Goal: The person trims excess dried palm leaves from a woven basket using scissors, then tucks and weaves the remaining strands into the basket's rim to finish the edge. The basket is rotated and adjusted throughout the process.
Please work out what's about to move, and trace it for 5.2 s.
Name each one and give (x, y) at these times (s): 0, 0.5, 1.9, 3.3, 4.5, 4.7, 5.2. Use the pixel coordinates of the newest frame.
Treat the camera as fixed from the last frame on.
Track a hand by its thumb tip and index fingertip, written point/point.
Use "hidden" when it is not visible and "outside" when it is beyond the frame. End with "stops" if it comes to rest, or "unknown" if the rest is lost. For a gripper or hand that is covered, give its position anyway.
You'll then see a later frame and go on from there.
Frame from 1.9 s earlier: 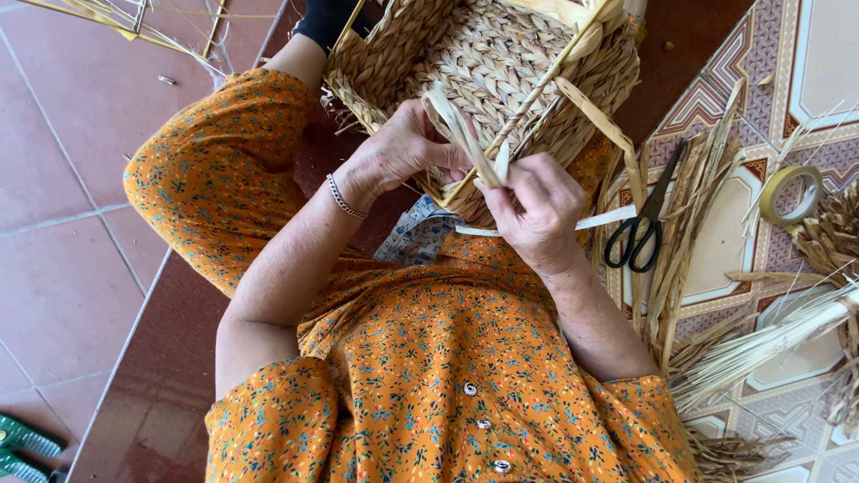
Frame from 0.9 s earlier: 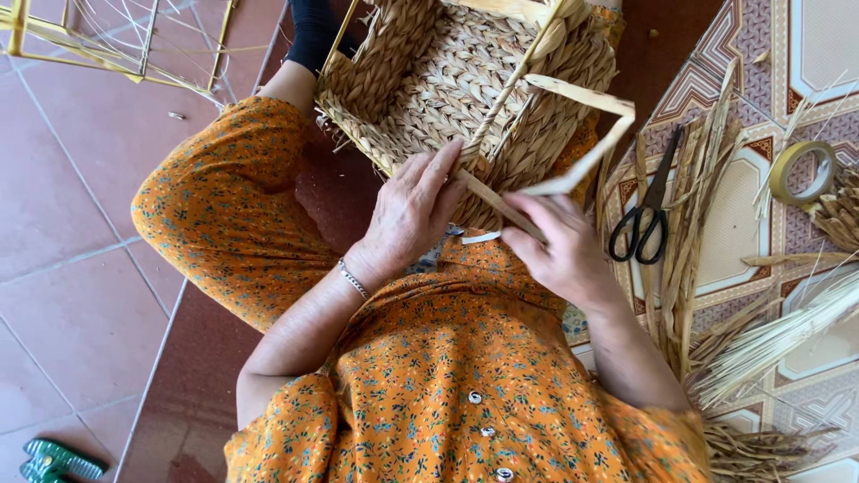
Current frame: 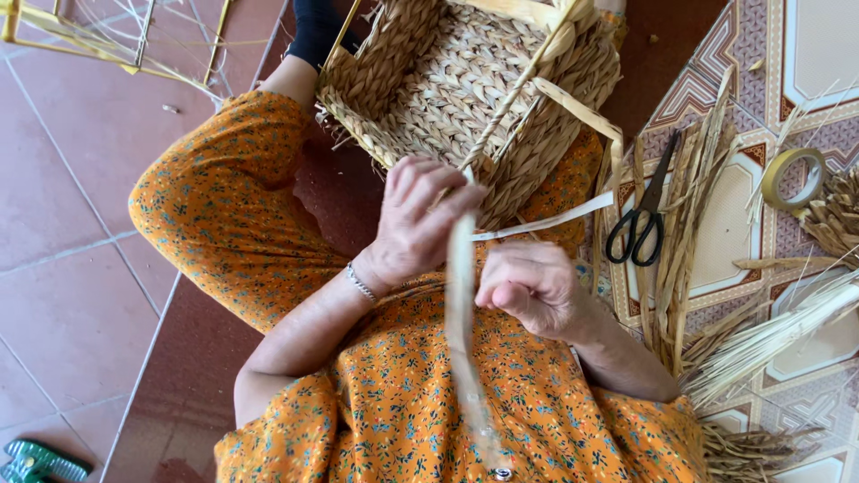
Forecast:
rectangular woven basket: (470, 89) (466, 93) (464, 96) (471, 98) (487, 76) (474, 85) (458, 87)
pale dried palm leaf strip: (460, 288) (391, 124) (427, 146) (484, 212) (477, 244) (442, 253) (382, 130)
left hand: (467, 203)/(468, 176) (362, 93)/(326, 53) (455, 175)/(454, 158) (454, 197)/(454, 177) (460, 196)/(464, 135) (452, 211)/(454, 177) (357, 102)/(336, 75)
right hand: (506, 274)/(496, 282) (478, 193)/(463, 179) (485, 188)/(478, 180) (496, 246)/(507, 227) (466, 268)/(491, 279) (432, 283)/(456, 282) (469, 202)/(465, 184)

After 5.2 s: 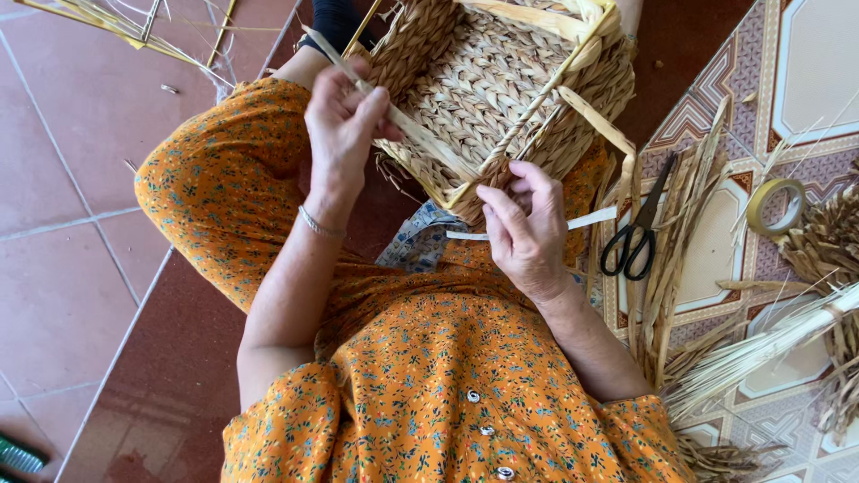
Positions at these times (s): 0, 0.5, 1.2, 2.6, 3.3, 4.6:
pale dried palm leaf strip: (403, 123) (412, 132) (440, 174) (497, 247) (474, 232) (421, 153)
left hand: (381, 93)/(362, 64) (377, 97)/(367, 87) (453, 176)/(453, 173) (461, 194)/(461, 180) (467, 203)/(465, 186) (409, 147)/(420, 143)
right hand: (484, 203)/(484, 184) (470, 217)/(474, 191) (472, 214)/(476, 187) (532, 303)/(537, 296) (467, 247)/(482, 257) (473, 218)/(473, 196)

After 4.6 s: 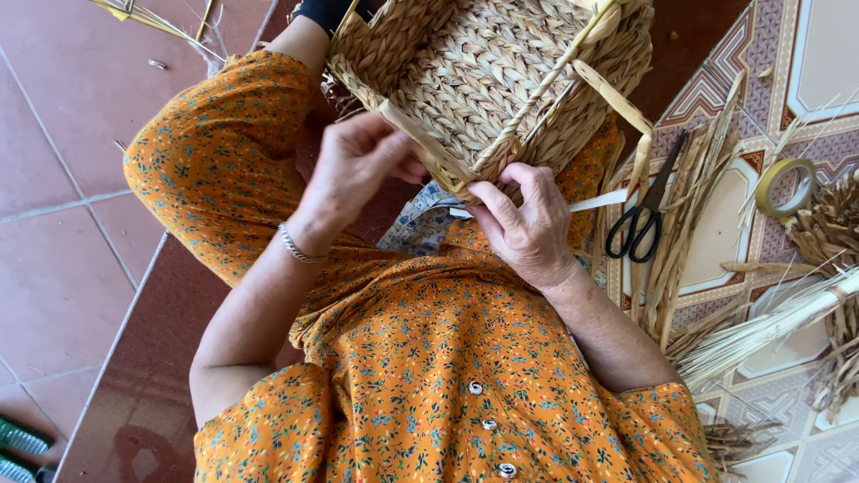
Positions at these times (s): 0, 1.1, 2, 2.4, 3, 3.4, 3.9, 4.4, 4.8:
rectangular woven basket: (489, 67) (484, 68) (489, 74) (489, 75) (490, 57) (512, 0) (503, 55) (498, 71) (498, 72)
pale dried palm leaf strip: (419, 137) (443, 165) (473, 236) (463, 240) (399, 136) (433, 36) outside (520, 18) outside
left hand: (405, 131)/(417, 127) (453, 171)/(463, 152) (462, 192)/(464, 164) (454, 216)/(454, 165) (414, 141)/(425, 128) (462, 57)/(471, 60) outside (475, 26)/outside outside
right hand: (473, 206)/(473, 182) (474, 203)/(486, 207) (470, 234)/(474, 237) (449, 258)/(476, 266) (461, 192)/(525, 127) (540, 123)/outside (581, 84)/outside (586, 57)/(625, 16) (586, 64)/(629, 14)

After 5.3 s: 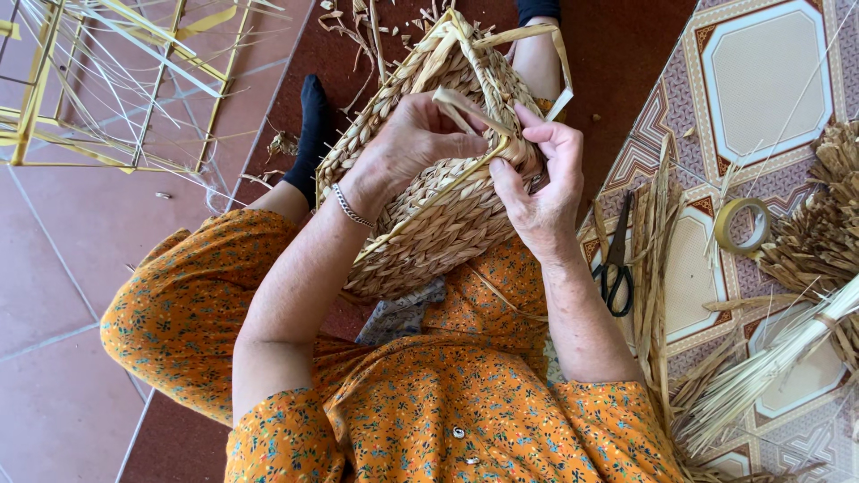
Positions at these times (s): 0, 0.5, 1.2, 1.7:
left hand: (481, 146)/(481, 126) (485, 140)/(488, 114) (481, 143)/(485, 104) (484, 139)/(491, 98)
right hand: (497, 160)/(531, 132) (486, 163)/(506, 149) stops

